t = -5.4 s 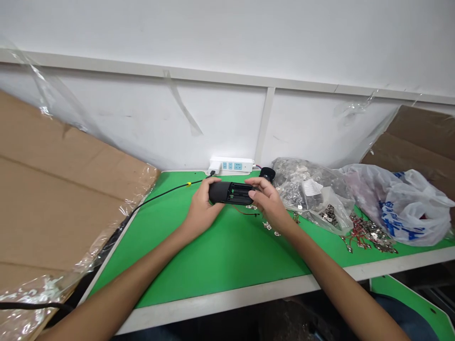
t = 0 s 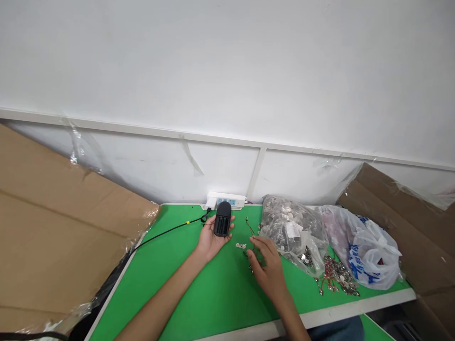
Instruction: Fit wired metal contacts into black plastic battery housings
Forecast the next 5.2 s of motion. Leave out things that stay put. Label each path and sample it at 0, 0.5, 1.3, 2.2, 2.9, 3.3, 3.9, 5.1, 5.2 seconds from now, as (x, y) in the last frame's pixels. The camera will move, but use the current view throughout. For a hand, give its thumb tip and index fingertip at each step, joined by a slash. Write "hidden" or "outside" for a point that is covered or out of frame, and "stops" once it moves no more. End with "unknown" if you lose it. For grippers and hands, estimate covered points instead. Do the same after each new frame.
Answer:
metal contact with black wire: (250, 225) (245, 219) (271, 199) (312, 221) hidden hidden hidden hidden hidden
left hand: (219, 217)/(228, 214) (217, 217)/(227, 216) (218, 218)/(228, 216) (226, 218)/(228, 215) (231, 224)/(219, 212) (217, 215)/(220, 210) (223, 215)/(226, 213) (229, 217)/(232, 216) (229, 217)/(233, 216)
right hand: (252, 254)/(250, 240) (254, 216)/(246, 218) (276, 213)/(272, 202) (305, 217)/(308, 216) (285, 221)/(286, 214) (256, 246)/(253, 245) (262, 240)/(258, 239) (282, 262)/(281, 245) (279, 262)/(277, 251)

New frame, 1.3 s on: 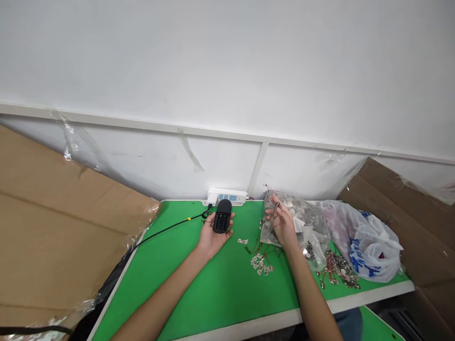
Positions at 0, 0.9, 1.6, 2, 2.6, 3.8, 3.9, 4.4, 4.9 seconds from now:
black plastic battery housing: (223, 216) (228, 213) (225, 213) (220, 212) (226, 213) (231, 215) (231, 215) (232, 217) (226, 217)
metal contact with black wire: (272, 194) (313, 215) hidden hidden hidden hidden hidden hidden hidden
metal contact with red wire: hidden hidden hidden hidden hidden hidden hidden (272, 252) (267, 230)
left hand: (218, 214)/(229, 211) (227, 214)/(229, 211) (232, 220)/(220, 208) (217, 211)/(220, 206) (224, 211)/(227, 208) (230, 213)/(233, 212) (230, 213)/(234, 212) (231, 215)/(234, 212) (223, 212)/(231, 210)
right hand: (277, 208)/(273, 197) (306, 212)/(308, 211) (286, 217)/(288, 209) (257, 241)/(254, 240) (263, 235)/(259, 234) (284, 257)/(282, 240) (281, 257)/(278, 245) (272, 255)/(273, 256) (280, 242)/(271, 241)

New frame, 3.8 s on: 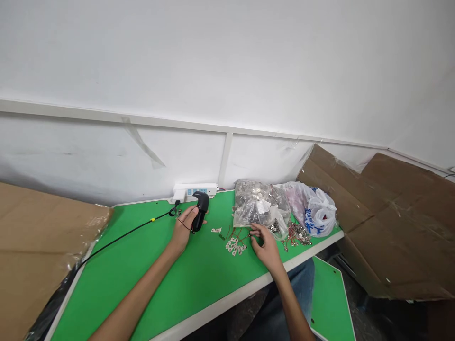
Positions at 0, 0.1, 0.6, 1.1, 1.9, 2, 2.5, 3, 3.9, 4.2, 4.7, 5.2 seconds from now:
black plastic battery housing: (200, 210) (200, 210) (202, 212) (195, 213) (206, 218) (204, 216) (190, 221) (195, 220) (198, 221) stops
metal contact with red wire: hidden hidden (244, 237) (238, 218) (222, 193) (219, 197) (208, 210) (203, 213) (201, 215) stops
left hand: (199, 208)/(203, 207) (199, 209)/(204, 207) (201, 210)/(204, 207) (192, 208)/(201, 206) (208, 219)/(209, 208) (208, 220)/(207, 208) (199, 214)/(194, 217) (193, 212)/(204, 217) (194, 213)/(202, 219) stops
right hand: (254, 239)/(252, 224) (252, 239)/(249, 230) (244, 239)/(246, 240) (250, 226)/(243, 227) (225, 197)/(223, 194) (220, 199)/(218, 199) (213, 205)/(213, 207) (208, 210)/(209, 209) (205, 215)/(205, 214) stops

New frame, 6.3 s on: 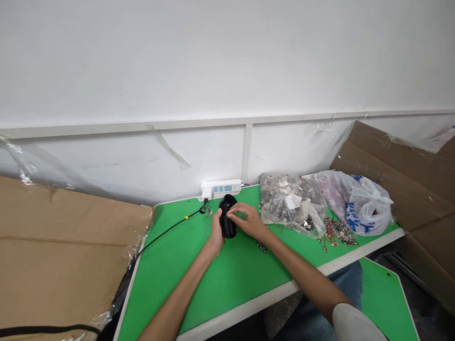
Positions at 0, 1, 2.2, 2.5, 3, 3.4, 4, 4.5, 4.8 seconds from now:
metal contact with red wire: (227, 214) (233, 221) (233, 222) (229, 215) (226, 213) (224, 215) (224, 215) (228, 220) (231, 223)
left hand: (222, 209)/(229, 214) (233, 224)/(235, 212) (235, 220)/(234, 207) (230, 213)/(229, 204) (226, 211)/(226, 205) (224, 212)/(226, 207) (224, 213)/(226, 208) (225, 219)/(225, 205) (229, 221)/(234, 210)
right hand: (229, 216)/(227, 216) (235, 223)/(236, 197) (234, 224)/(236, 199) (233, 217)/(241, 195) (231, 217)/(228, 213) (230, 217)/(226, 215) (230, 218)/(226, 217) (232, 223)/(238, 197) (233, 227)/(236, 201)

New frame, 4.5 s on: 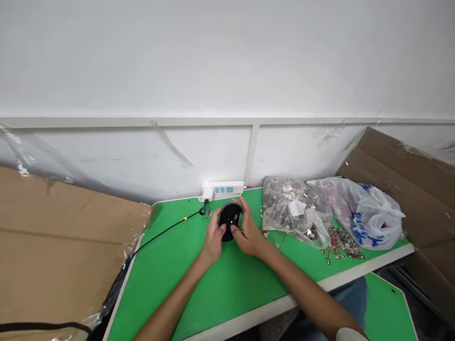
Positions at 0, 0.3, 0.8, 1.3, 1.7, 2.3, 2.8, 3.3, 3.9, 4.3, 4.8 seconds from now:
black plastic battery housing: (229, 221) (233, 222) (235, 225) (235, 227) (234, 226) (231, 216) (229, 226) (231, 226) stops
metal contact with red wire: (229, 224) (231, 229) (232, 232) (234, 234) (232, 232) (228, 218) (227, 222) (228, 223) stops
left hand: (226, 224)/(227, 209) (230, 226)/(236, 214) (231, 231)/(236, 217) (232, 231)/(237, 218) (231, 230)/(235, 217) (228, 218)/(233, 208) (227, 222)/(224, 228) (228, 227)/(228, 223) (232, 228)/(230, 227) stops
right hand: (232, 228)/(240, 201) (234, 232)/(238, 205) (234, 234)/(237, 210) (234, 237)/(237, 210) (233, 235)/(236, 209) (233, 222)/(233, 213) (228, 224)/(227, 224) (228, 224)/(229, 226) (233, 219)/(231, 205) (225, 257)/(227, 208) (226, 257)/(226, 217)

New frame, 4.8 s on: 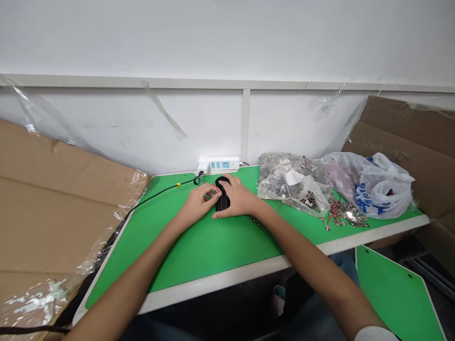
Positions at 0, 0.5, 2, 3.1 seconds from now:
left hand: (221, 194)/(221, 195) (222, 194)/(221, 195) (216, 197)/(218, 191) (220, 205)/(220, 192)
right hand: (214, 219)/(216, 185) (217, 204)/(219, 190) (228, 196)/(222, 189) (234, 184)/(224, 193)

